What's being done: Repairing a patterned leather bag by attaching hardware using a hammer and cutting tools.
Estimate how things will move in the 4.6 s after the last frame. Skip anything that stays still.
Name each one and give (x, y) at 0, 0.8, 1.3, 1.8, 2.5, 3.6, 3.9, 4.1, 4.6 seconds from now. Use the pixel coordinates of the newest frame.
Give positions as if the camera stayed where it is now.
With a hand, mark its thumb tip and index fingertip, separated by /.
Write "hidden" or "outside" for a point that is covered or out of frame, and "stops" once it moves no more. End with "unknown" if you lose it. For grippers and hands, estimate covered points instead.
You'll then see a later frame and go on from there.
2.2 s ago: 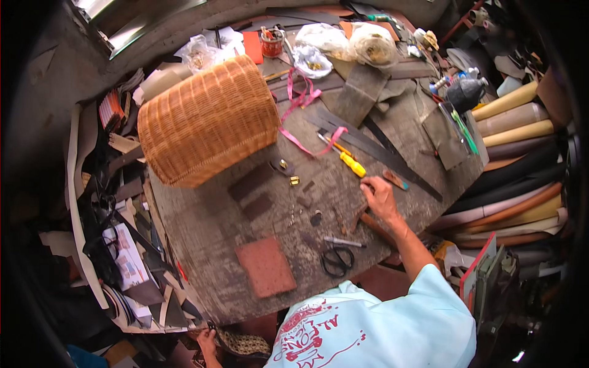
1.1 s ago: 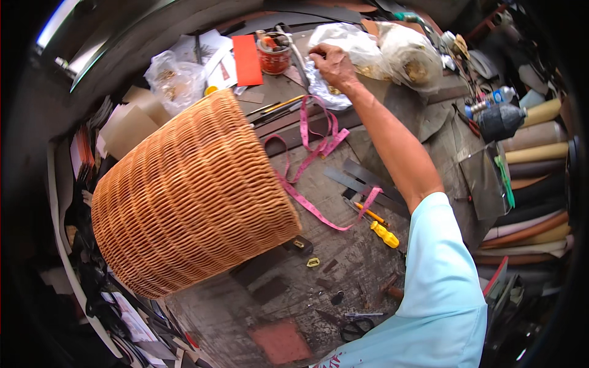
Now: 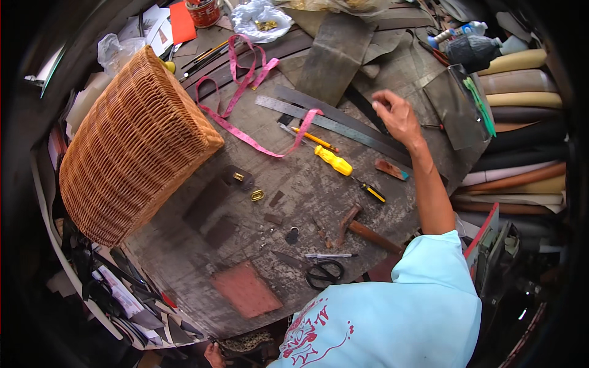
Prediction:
patterned leather bag: (247, 343) (249, 342) (246, 335) (241, 343) (233, 347) (237, 340) stops
wooden-handled hammer: (366, 233) (366, 233) (366, 233) (366, 233) (366, 233) (387, 171) (398, 183) (299, 323) (231, 364)
metal punch rod: hidden hidden (271, 261) hidden hidden (206, 330) stops
left hand: (215, 341)/(214, 340) (221, 342)/(220, 341) (222, 331)/(220, 328) (218, 324)/(211, 323) (222, 332)/(211, 333) (213, 332)/(211, 328) stops
right hand: (375, 102)/(376, 93) (344, 127)/(346, 120) (283, 263)/(278, 253) (214, 346)/(208, 344) (217, 344)/(211, 344) (393, 183)/(396, 168) (402, 199)/(408, 183) (305, 332)/(308, 320) (248, 364)/outside

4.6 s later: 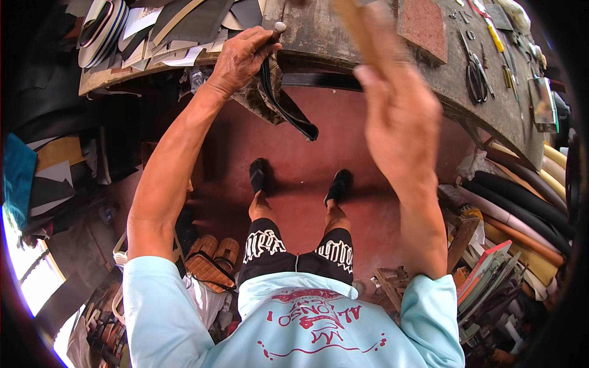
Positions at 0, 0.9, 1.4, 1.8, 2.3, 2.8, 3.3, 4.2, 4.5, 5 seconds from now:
patterned leather bag: (274, 99) (278, 95) (271, 96) (270, 96) (278, 100) (281, 97) (274, 101) (279, 97) (279, 95) (286, 97)
wooden-handled hammer: (354, 23) (353, 40) (296, 59) (295, 54) (321, 29) (293, 12) outside (299, 68) (299, 64) (306, 61)
metal punch rod: (277, 33) (280, 27) (265, 18) (267, 28) (273, 31) (271, 35) (266, 37) (251, 36) (262, 34) (270, 33)
left hand: (282, 47)/(277, 38) (286, 43)/(279, 35) (276, 30)/(275, 31) (273, 39)/(274, 37) (281, 41)/(276, 33) (279, 44)/(274, 38) (272, 44)/(264, 33) (265, 39)/(263, 38) (273, 39)/(268, 38) (283, 40)/(277, 38)
right hand: (365, 75)/(372, 25) (363, 96)/(372, 43) (316, 103)/(312, 60) (320, 111)/(310, 56) (342, 79)/(345, 25) (334, 72)/(329, 8) unknown

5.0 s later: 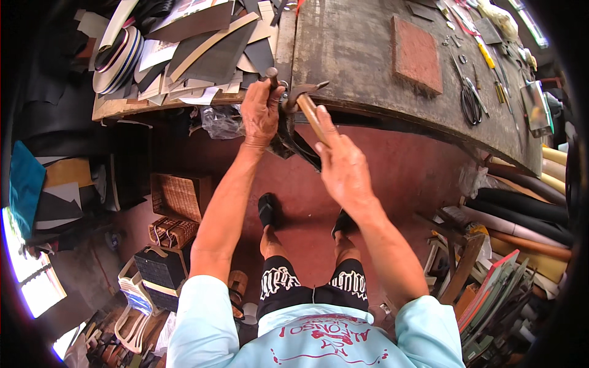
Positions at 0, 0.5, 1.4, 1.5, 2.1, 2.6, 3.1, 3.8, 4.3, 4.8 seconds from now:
patterned leather bag: (290, 140) (291, 141) (281, 136) (281, 137) (286, 142) (291, 140) (298, 136) (273, 146) (274, 153) (284, 137)
wooden-handled hammer: (308, 109) (298, 68) hidden hidden (396, 70) (497, 65) (372, 62) (367, 68) (367, 68) (366, 58)
metal punch rod: (272, 79) (270, 87) (281, 73) (281, 74) (284, 83) (289, 84) (267, 83) (243, 89) (278, 85) (282, 87)
left hand: (284, 86)/(279, 84) (280, 90)/(271, 84) (287, 86)/(282, 82) (286, 88)/(283, 84) (286, 90)/(281, 85) (291, 90)/(285, 85) (282, 85)/(280, 86) (254, 90)/(258, 84) (285, 94)/(281, 88) (288, 95)/(281, 84)
right hand: (323, 146)/(325, 107) (330, 112)/(322, 60) unknown

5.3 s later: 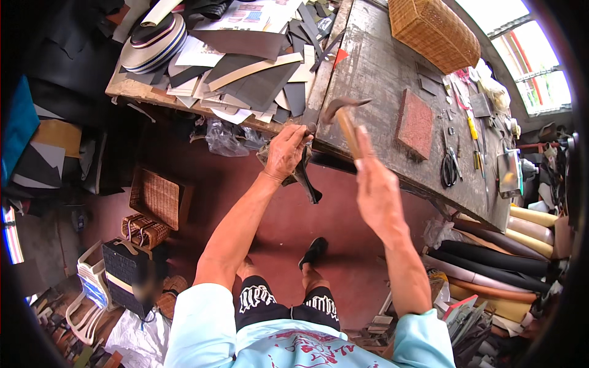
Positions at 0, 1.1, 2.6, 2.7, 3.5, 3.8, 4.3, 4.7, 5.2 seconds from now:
patterned leather bag: (296, 169) (286, 197) (353, 102) (352, 100) (351, 82) (346, 81) (332, 89) (323, 93) (338, 107)
wooden-handled hammer: (348, 131) (378, 109) stops
metal punch rod: (306, 134) (246, 134) (298, 16) (297, 13) (397, 90) (395, 94) (400, 99) (337, 74) (240, 55)
left hand: (310, 131)/(310, 122) (249, 135)/(252, 135) (291, 36)/(281, 40) (288, 32)/(276, 38) (381, 106)/(369, 115) (375, 113)/(367, 113) (388, 120)/(378, 112) (378, 114)/(373, 98) (247, 71)/(244, 81)
right hand: (362, 165)/(367, 128) (306, 207)/(309, 185) (394, 145)/(401, 127) (392, 143)/(398, 124) (392, 125)/(387, 105) (387, 124)/(383, 104) (392, 121)/(386, 113) (395, 122)/(392, 114) (407, 114)/(401, 111)

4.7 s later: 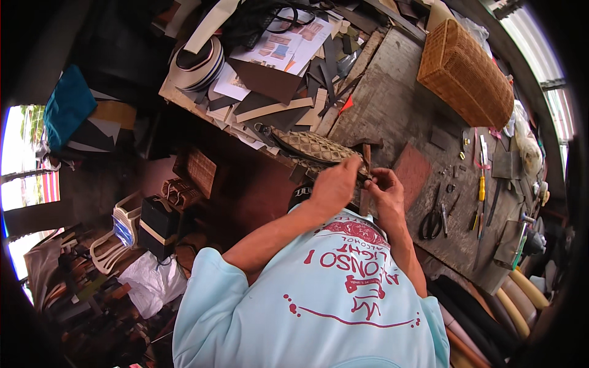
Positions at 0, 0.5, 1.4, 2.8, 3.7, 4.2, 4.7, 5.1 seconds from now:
patterned leather bag: (313, 148) (323, 160) (331, 165) (329, 136) (350, 152) (349, 155) (349, 154) (359, 154)
metal punch rod: (308, 149) (247, 123) (270, 130) (407, 105) stops
black-handled scissors: (433, 216) (433, 216) (433, 216) (429, 216) (401, 218) (393, 203) (397, 200) (396, 198)
left hand: (352, 174)/(351, 161) (261, 121)/(260, 125) (284, 139)/(281, 135) (358, 117)/(352, 112) (337, 169)/(339, 155) (331, 169)/(334, 155) (338, 174)/(336, 164) (350, 175)/(357, 164)
right hand: (369, 181)/(372, 172) (386, 175)/(386, 169) (394, 167)/(394, 166) (425, 232)/(436, 224) (401, 239)/(386, 232) (402, 222)/(380, 231) (409, 215)/(385, 231) (412, 211)/(386, 225)

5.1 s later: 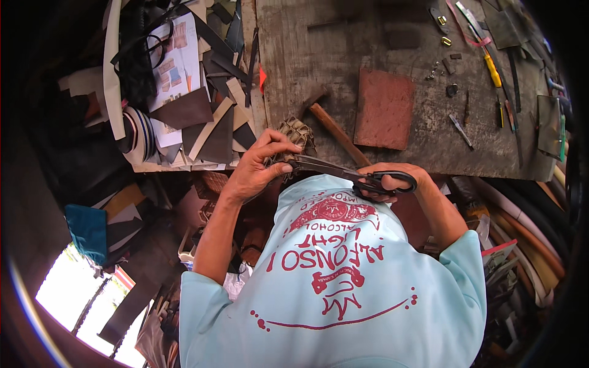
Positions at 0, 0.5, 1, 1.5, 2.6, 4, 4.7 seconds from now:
patterned leather bag: (293, 140) (295, 134) (266, 157) (288, 139) (284, 161) (268, 183) (265, 154)
black-handled scissors: (357, 177) (364, 168) (373, 159) (365, 166) (405, 116) stops
left hand: (295, 172)/(297, 152) (305, 153)/(310, 141) (311, 159)/(311, 147) (297, 150)/(304, 142) (302, 132)/(309, 129) (298, 172)/(303, 150) (267, 153)/(275, 133)
right hand: (390, 181)/(373, 195) (396, 175)/(375, 185) (398, 180)/(377, 171) (383, 180)/(375, 180) (393, 131)/(413, 130) (316, 174)/(315, 161) (285, 157)/(286, 137)

